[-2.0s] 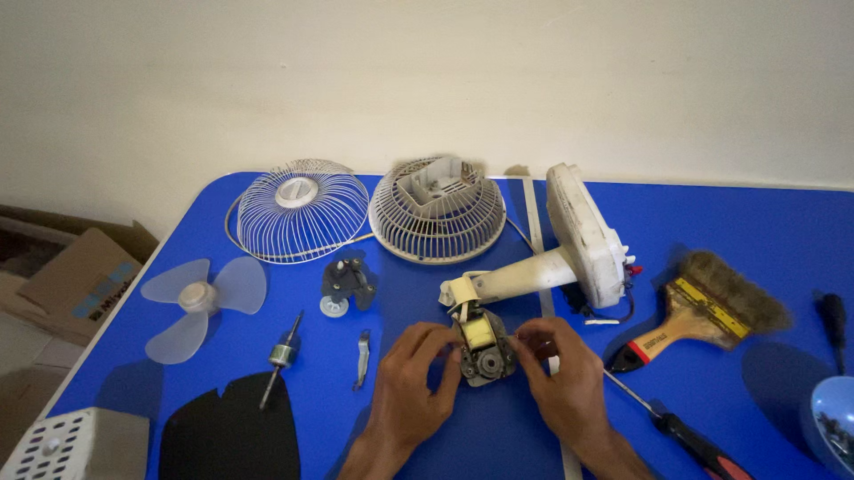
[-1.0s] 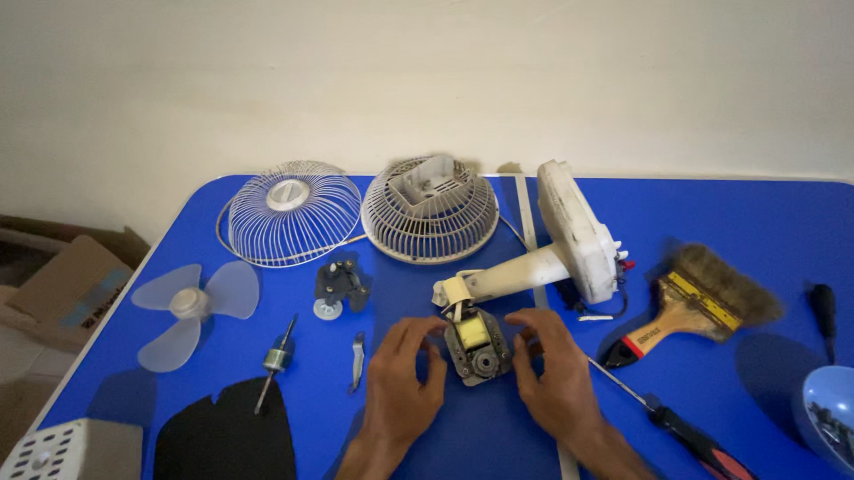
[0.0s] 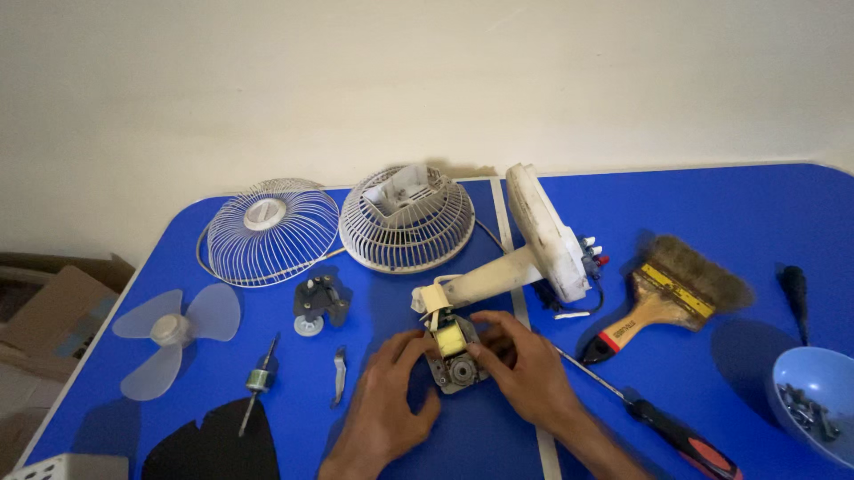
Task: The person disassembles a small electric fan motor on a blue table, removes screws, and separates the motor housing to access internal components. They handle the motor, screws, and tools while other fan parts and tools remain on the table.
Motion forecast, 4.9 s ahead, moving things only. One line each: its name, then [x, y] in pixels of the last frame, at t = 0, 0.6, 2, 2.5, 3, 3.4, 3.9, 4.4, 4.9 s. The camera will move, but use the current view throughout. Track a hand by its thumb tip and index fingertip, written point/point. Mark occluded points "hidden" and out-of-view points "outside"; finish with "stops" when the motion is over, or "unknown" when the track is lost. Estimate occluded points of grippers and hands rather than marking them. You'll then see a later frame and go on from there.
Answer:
fan motor with yellow coil and white bracket: [454, 351] [457, 349] [458, 301] [451, 306] [446, 307] [432, 295] [423, 296] [419, 300] [401, 298]
white fan base with neck: [532, 252] [539, 251] [560, 249] [542, 250] stops
left hand: [433, 394]/[433, 345] [464, 401]/[440, 351] [431, 306]/[424, 275] [427, 310]/[426, 277] [417, 304]/[418, 272] [402, 295]/[404, 268] [393, 295]/[397, 271] [390, 297]/[395, 269] [382, 300]/[385, 274]
right hand: [473, 351]/[475, 320] [483, 340]/[477, 324] [486, 283]/[474, 263] [477, 287]/[463, 265] [473, 286]/[456, 266] [456, 274]/[438, 255] [447, 295]/[435, 255] [446, 308]/[437, 269] [427, 331]/[419, 300]

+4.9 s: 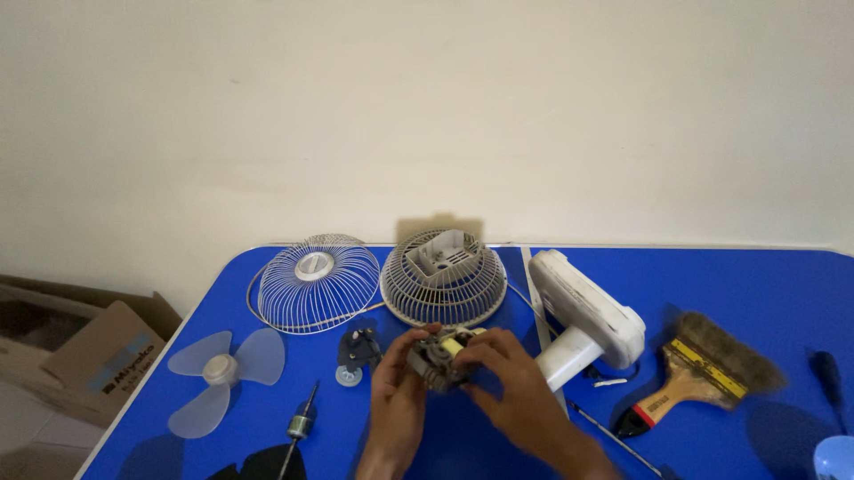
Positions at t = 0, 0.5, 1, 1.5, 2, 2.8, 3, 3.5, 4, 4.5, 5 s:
left hand: [424, 356]/[429, 331] [417, 362]/[416, 344] [418, 359]/[423, 338] [432, 359]/[433, 327] [430, 356]/[435, 330] [433, 357]/[440, 332] [431, 354]/[438, 329] [427, 354]/[435, 331] [433, 356]/[440, 331] [425, 372]/[430, 336] [425, 376]/[435, 342]
right hand: [467, 392]/[462, 361] [454, 405]/[456, 360] [455, 405]/[458, 361] [466, 384]/[459, 348] [472, 379]/[468, 339] [478, 375]/[467, 339] [478, 377]/[466, 341] [473, 386]/[464, 338] [471, 385]/[465, 351] [462, 401]/[448, 379] [466, 399]/[448, 382]

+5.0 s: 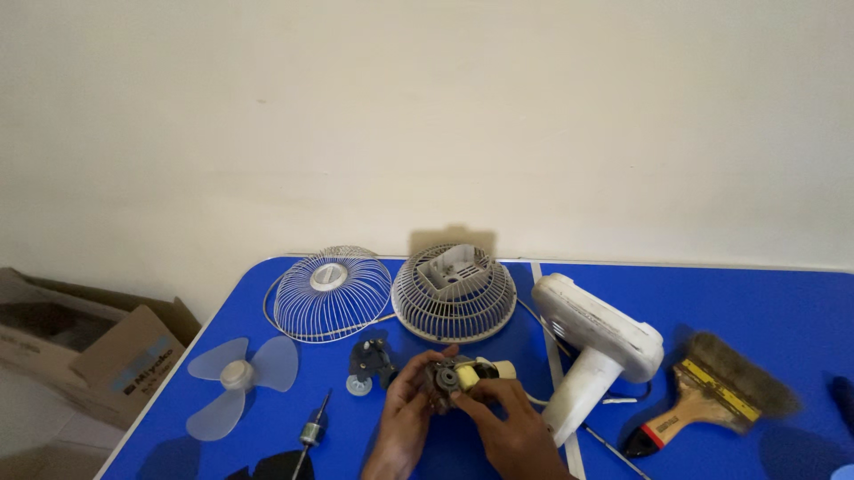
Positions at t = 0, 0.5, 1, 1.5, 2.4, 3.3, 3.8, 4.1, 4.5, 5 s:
left hand: [435, 390]/[444, 355] [430, 391]/[443, 357] [432, 388]/[444, 357] [425, 372]/[444, 361] [432, 381]/[449, 366] [429, 384]/[442, 370] [444, 384]/[451, 369] [455, 393]/[457, 373] [334, 408]/[330, 388] [390, 448]/[384, 427]
right hand: [475, 414]/[457, 396] [473, 422]/[455, 398] [480, 428]/[451, 402] [476, 431]/[448, 404] [472, 430]/[454, 404] [506, 410]/[496, 389] [594, 451]/[592, 433] [570, 475]/[567, 446] [563, 478]/[561, 452] [557, 473]/[555, 449]

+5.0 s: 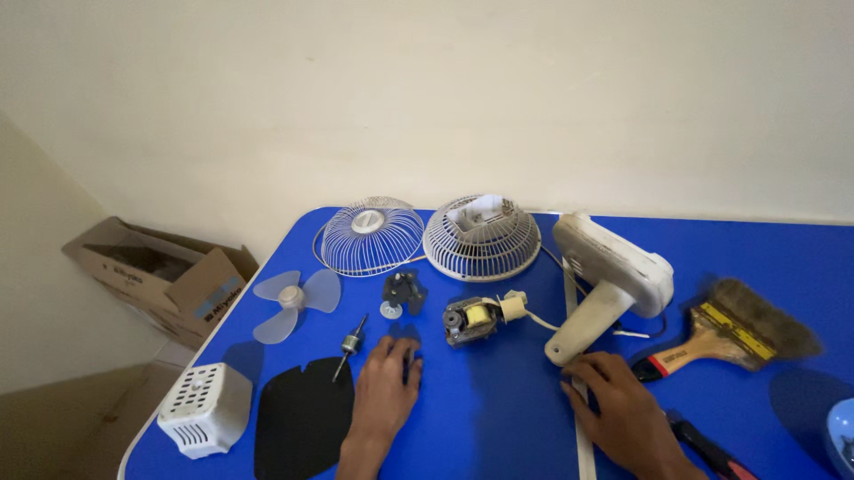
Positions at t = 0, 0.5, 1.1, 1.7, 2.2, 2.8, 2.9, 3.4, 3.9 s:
fan motor with yellow coil and white bracket: [474, 319] [474, 319] [474, 319] [500, 316] [499, 317] [483, 318] [484, 320] [486, 321] [493, 314]
small flat metal link: [408, 357] [429, 341] [563, 382] [583, 376] [590, 381] [590, 376] [583, 377] [570, 397] [569, 392]
left hand: [417, 361]/[413, 345] [423, 351]/[423, 336] [565, 394]/[566, 360] [530, 340]/[506, 279] [512, 348]/[493, 291] [497, 352]/[466, 272] [492, 353]/[464, 273] [491, 355]/[469, 299] [509, 341]/[489, 277]
right hand: [566, 391]/[566, 371] [563, 395]/[565, 376] [563, 393]/[566, 375] [580, 388]/[585, 379] [579, 392]/[580, 382] [579, 394]/[575, 370] [566, 396]/[565, 369] [558, 410]/[553, 373] [557, 403]/[554, 380]

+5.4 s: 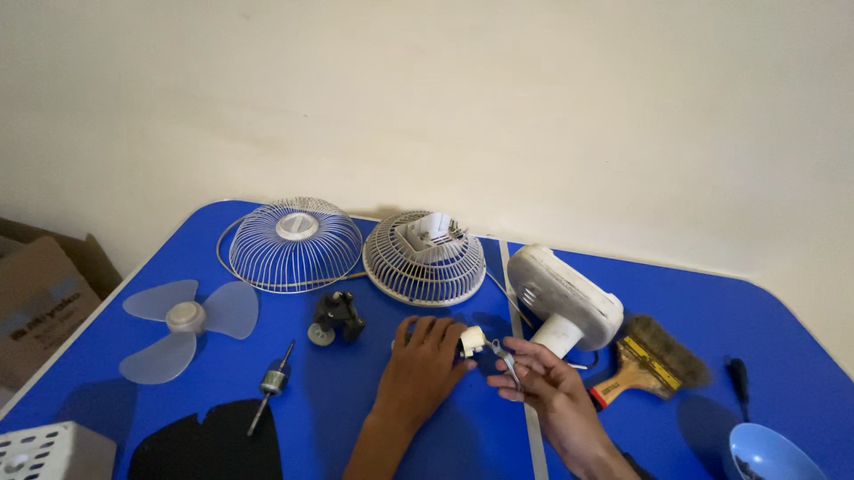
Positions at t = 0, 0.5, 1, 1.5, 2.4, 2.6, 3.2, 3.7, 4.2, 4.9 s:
fan motor with yellow coil and white bracket: [462, 343] [457, 345] [425, 350] stops
small flat metal link: [508, 365] [491, 372] [470, 384] [375, 348] hidden hidden hidden hidden hidden hidden
left hand: [472, 368]/[461, 327] [453, 345]/[452, 316] [470, 388]/[467, 364] [360, 337]/[371, 347] [389, 341]/[393, 351] [395, 340]/[398, 343] [401, 349]/[400, 348] [417, 347]/[417, 345] [428, 356]/[428, 336] [437, 380]/[437, 344]
right hand: [518, 367]/[506, 346] [500, 373]/[493, 360] [484, 376]/[467, 376] [469, 377]/[459, 319] [469, 364]/[460, 338] [466, 360]/[455, 344] [466, 352]/[456, 348] [463, 359]/[453, 335] [464, 363]/[462, 338] [467, 364]/[462, 335]

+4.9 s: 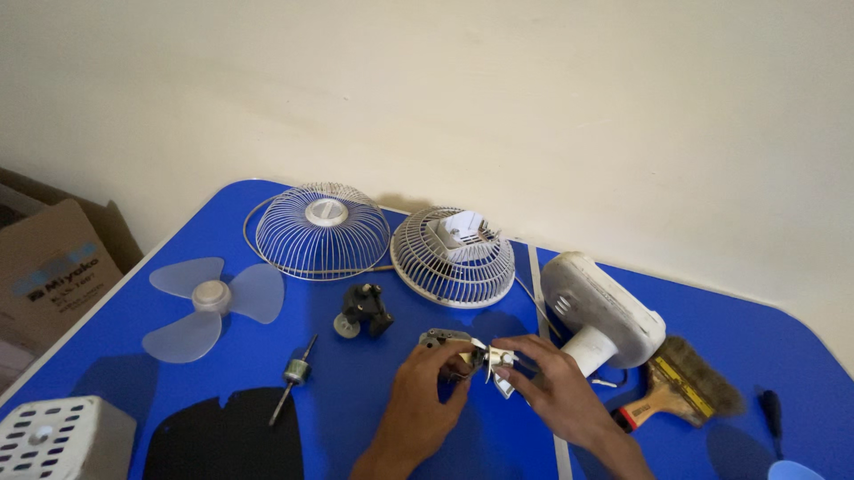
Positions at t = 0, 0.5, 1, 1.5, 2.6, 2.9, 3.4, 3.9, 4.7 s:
left hand: [467, 385]/[470, 348] [465, 395]/[480, 355] [476, 399]/[485, 361] [490, 403]/[493, 365] [482, 411]/[488, 390] [505, 417]/[497, 398] outside/[614, 476] outside/[692, 475] [663, 467]/[669, 448]
right hand: [498, 371]/[492, 341] [497, 376]/[494, 346] [495, 398]/[499, 351] [500, 404]/[507, 353] [502, 410]/[519, 359] [538, 426]/[553, 383] outside/[826, 455] outside outside

